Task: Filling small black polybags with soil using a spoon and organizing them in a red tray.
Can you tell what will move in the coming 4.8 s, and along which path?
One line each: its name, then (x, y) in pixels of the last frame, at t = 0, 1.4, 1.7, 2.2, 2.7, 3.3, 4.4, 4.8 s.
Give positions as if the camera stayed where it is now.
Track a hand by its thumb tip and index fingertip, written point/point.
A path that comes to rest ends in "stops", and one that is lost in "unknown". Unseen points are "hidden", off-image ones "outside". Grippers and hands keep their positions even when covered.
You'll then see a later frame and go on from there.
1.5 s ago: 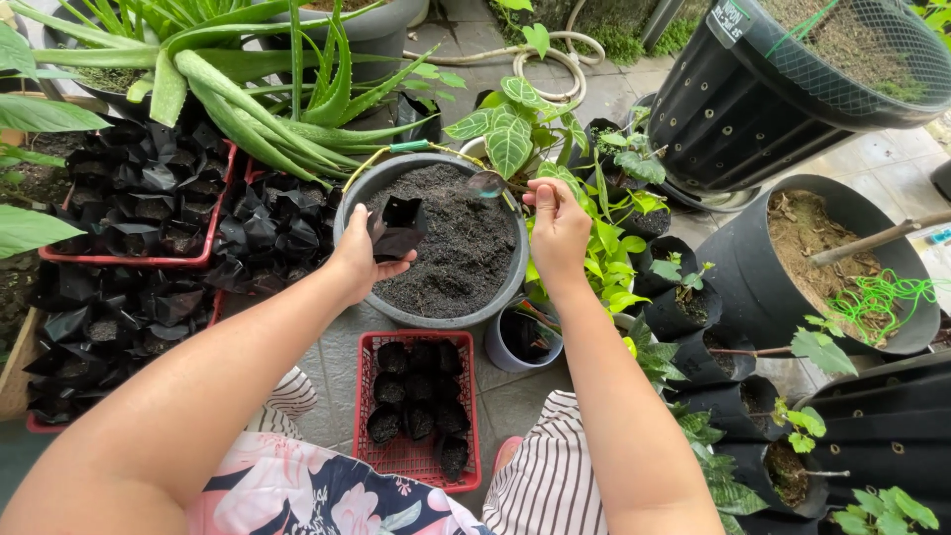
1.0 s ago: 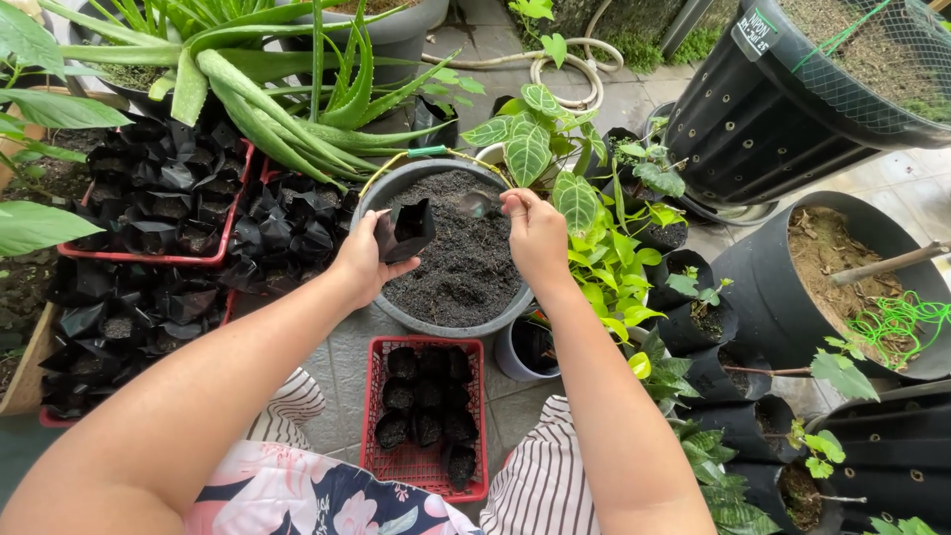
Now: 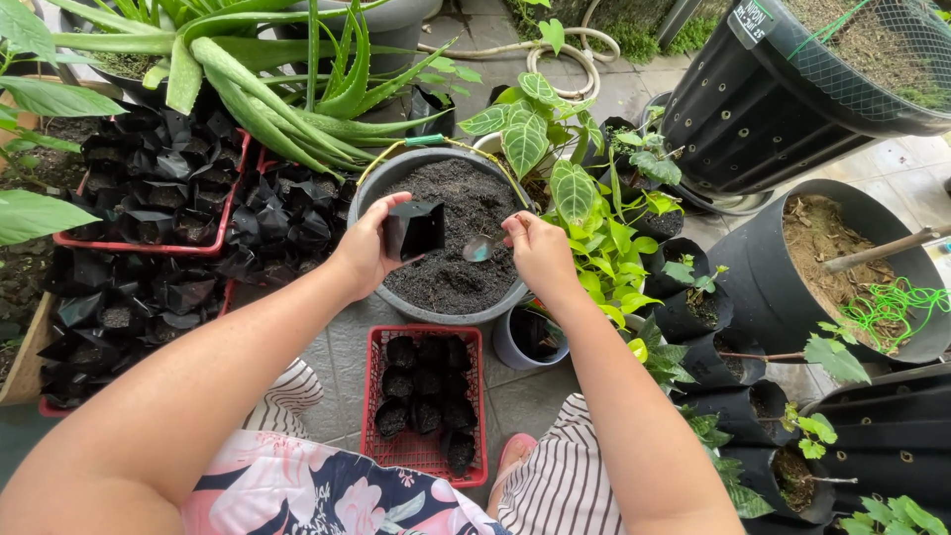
small black polybag: (415, 230) (406, 218) (414, 224) (418, 226) (410, 235) (420, 253) (427, 251) (409, 238)
metal spoon: (493, 244) (440, 262) (460, 267) (480, 258) (499, 254) (490, 246) (463, 239) (501, 241)
left hand: (384, 200)/(407, 190) (367, 190)/(400, 198) (382, 195)/(403, 197) (383, 200)/(416, 197) (380, 208)/(407, 200) (395, 227)/(419, 225) (396, 208)/(435, 227) (369, 202)/(412, 215)
right hand: (512, 220)/(502, 234) (451, 257)/(448, 262) (476, 259)/(465, 267) (509, 243)/(491, 248) (538, 230)/(519, 239) (537, 216)/(516, 227) (490, 240)/(475, 241) (532, 210)/(516, 228)

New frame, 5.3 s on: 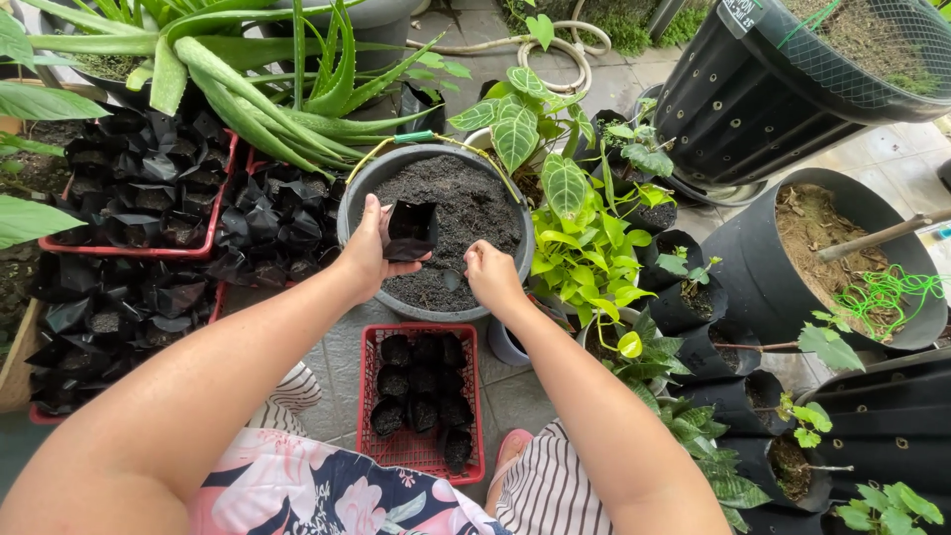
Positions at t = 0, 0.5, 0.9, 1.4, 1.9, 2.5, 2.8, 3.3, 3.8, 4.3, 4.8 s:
small black polybag: (410, 230) (407, 231) (402, 230) (407, 232) (410, 230) (413, 245) (418, 255) (432, 246) (402, 230) (381, 211) (383, 215)
metal spoon: (459, 272) (461, 271) (491, 270) (507, 285) (511, 281) (508, 256) (502, 245) (459, 233) (485, 215) (450, 250) (422, 257)
left hand: (369, 195)/(410, 207) (367, 192)/(407, 205) (359, 193)/(400, 203) (368, 193)/(402, 205) (369, 191)/(407, 205) (381, 215)/(404, 219) (388, 228)/(412, 232) (400, 218)/(432, 226) (352, 202)/(400, 215) (323, 175)/(382, 185) (330, 177)/(376, 188)
right hand: (472, 256)/(465, 264) (496, 259)/(480, 261) (538, 264)/(520, 263) (547, 280)/(531, 279) (558, 272)/(541, 274) (564, 242)/(544, 244) (568, 217)/(545, 226) (473, 243)/(465, 244) (531, 219)/(506, 222) (462, 236)/(456, 239) (438, 250)/(430, 256)

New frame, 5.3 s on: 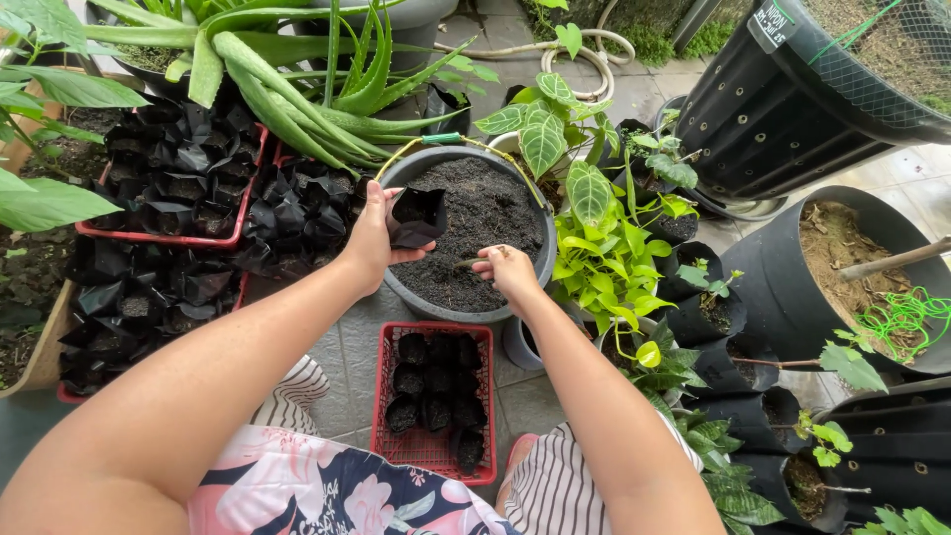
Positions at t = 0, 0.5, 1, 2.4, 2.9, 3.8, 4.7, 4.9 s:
small black polybag: (416, 218) (419, 223) (430, 236) (436, 254) (443, 249) (449, 251) (404, 226) (402, 226)
metal spoon: (470, 263) (506, 278) (513, 281) (510, 244) (472, 233) (484, 237) (454, 235) (430, 245)
left hand: (366, 180)/(411, 192) (371, 184)/(415, 198) (388, 194)/(426, 211) (411, 210)/(427, 229) (411, 208)/(445, 225) (423, 224)/(452, 231) (363, 195)/(399, 202) (363, 193)/(400, 199)
right hand: (495, 252)/(479, 254) (537, 273)/(522, 273) (549, 274)/(532, 274) (577, 210)/(549, 225) (487, 249)/(477, 249) (504, 247)/(494, 249) (476, 236)/(466, 236) (443, 250)/(436, 245)

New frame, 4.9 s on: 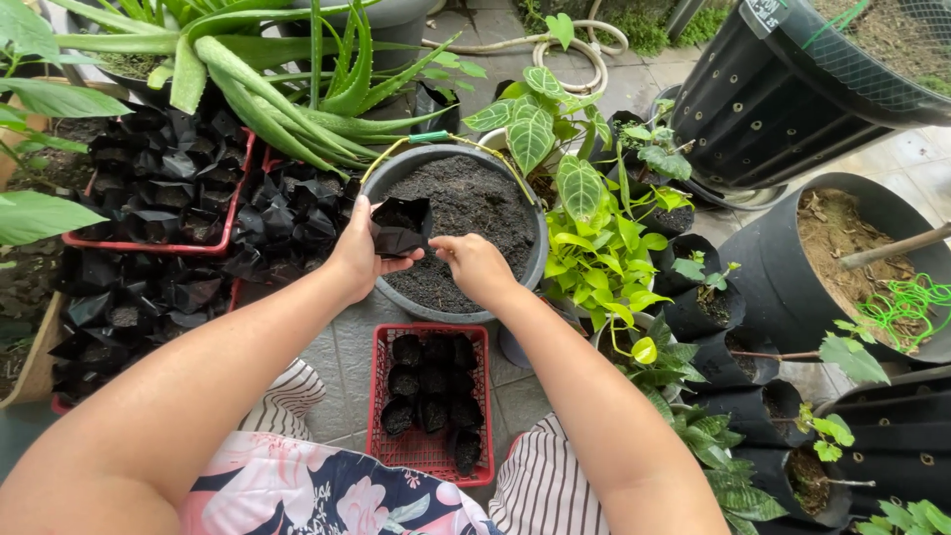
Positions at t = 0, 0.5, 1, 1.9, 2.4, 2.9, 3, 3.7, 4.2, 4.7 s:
small black polybag: (400, 227) (402, 225) (410, 227) (403, 231) (405, 237) (413, 244) (413, 244) (430, 256) stops
metal spoon: (428, 245) (430, 268) (455, 265) (515, 286) (524, 282) (522, 272) (519, 261) (486, 239) (464, 230) (464, 243)
left hand: (359, 195)/(396, 200) (362, 191)/(399, 195) (371, 193)/(409, 201) (362, 198)/(402, 204) (364, 199)/(402, 208) (376, 211)/(407, 214) (380, 216)/(409, 217) (403, 222)/(427, 228) (402, 214)/(435, 222) (413, 218)/(442, 230)
right hand: (441, 250)/(434, 245) (443, 258)/(440, 264) (476, 249)/(460, 258) (558, 279)/(541, 280) (569, 277)/(550, 277) (572, 253)/(550, 259) (572, 240)/(548, 247) (531, 210)/(507, 228) (490, 236)/(476, 236) (487, 253)/(475, 254)

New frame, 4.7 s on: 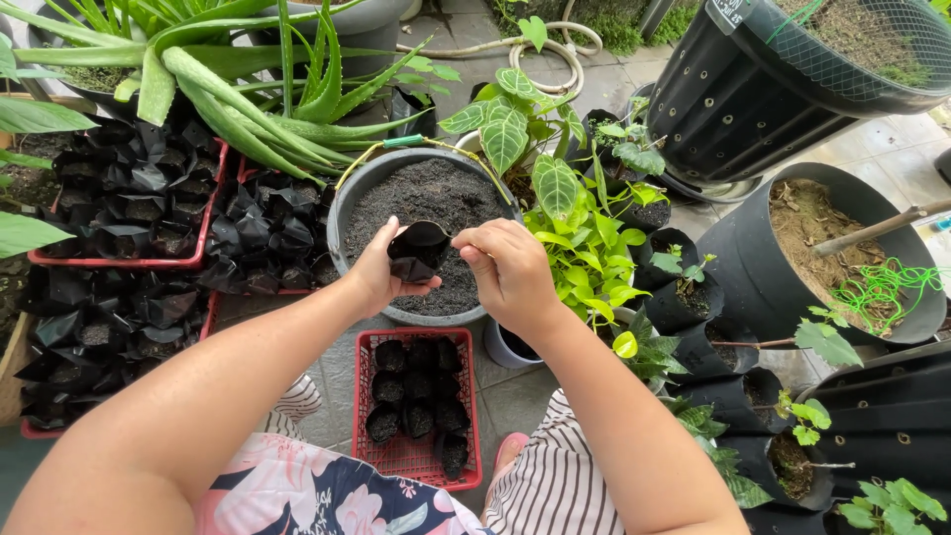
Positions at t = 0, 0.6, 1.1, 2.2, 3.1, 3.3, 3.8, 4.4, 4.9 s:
small black polybag: (419, 251) (400, 254) (382, 240) (378, 236) (379, 238) (379, 239) (382, 243) (391, 249) (413, 257)
metal spoon: (443, 235) (446, 231) (476, 263) (475, 287) (497, 284) (498, 284) (499, 283) (492, 248) (428, 243)
left hand: (394, 216)/(424, 226) (375, 215)/(410, 225) (348, 204)/(384, 211) (343, 199)/(380, 206) (342, 202)/(378, 207) (342, 202)/(377, 207) (348, 208)/(378, 212) (358, 214)/(386, 218) (385, 212)/(418, 226)
right hand: (466, 243)/(455, 245) (495, 220)/(473, 229) (478, 243)/(481, 253) (506, 264)/(490, 271) (545, 270)/(528, 273) (546, 269)/(529, 273) (546, 266)/(528, 272) (562, 215)/(535, 227) (455, 238)/(445, 246)

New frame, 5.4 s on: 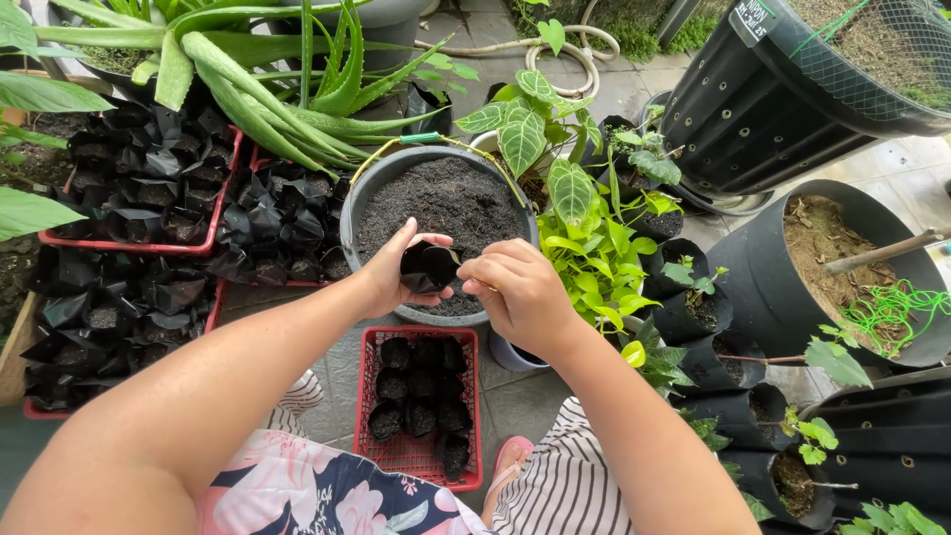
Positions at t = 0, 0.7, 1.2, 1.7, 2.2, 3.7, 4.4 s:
small black polybag: (428, 267) (406, 247) (402, 246) (395, 245) (398, 245) (427, 258) (421, 262)
metal spoon: (453, 259) (507, 217) (467, 282) (487, 283) (509, 285) (458, 245) (445, 255)
left hand: (412, 213)/(449, 238) (370, 201)/(407, 219) (364, 197)/(403, 215) (361, 198)/(399, 214) (360, 196)/(400, 213) (398, 209)/(432, 229) (392, 206)/(435, 232)
right hand: (468, 278)/(464, 278) (565, 201)/(537, 212) (481, 281)/(476, 283) (502, 272)/(489, 283) (558, 273)/(539, 278) (487, 242)/(469, 245) (465, 283)/(457, 279)

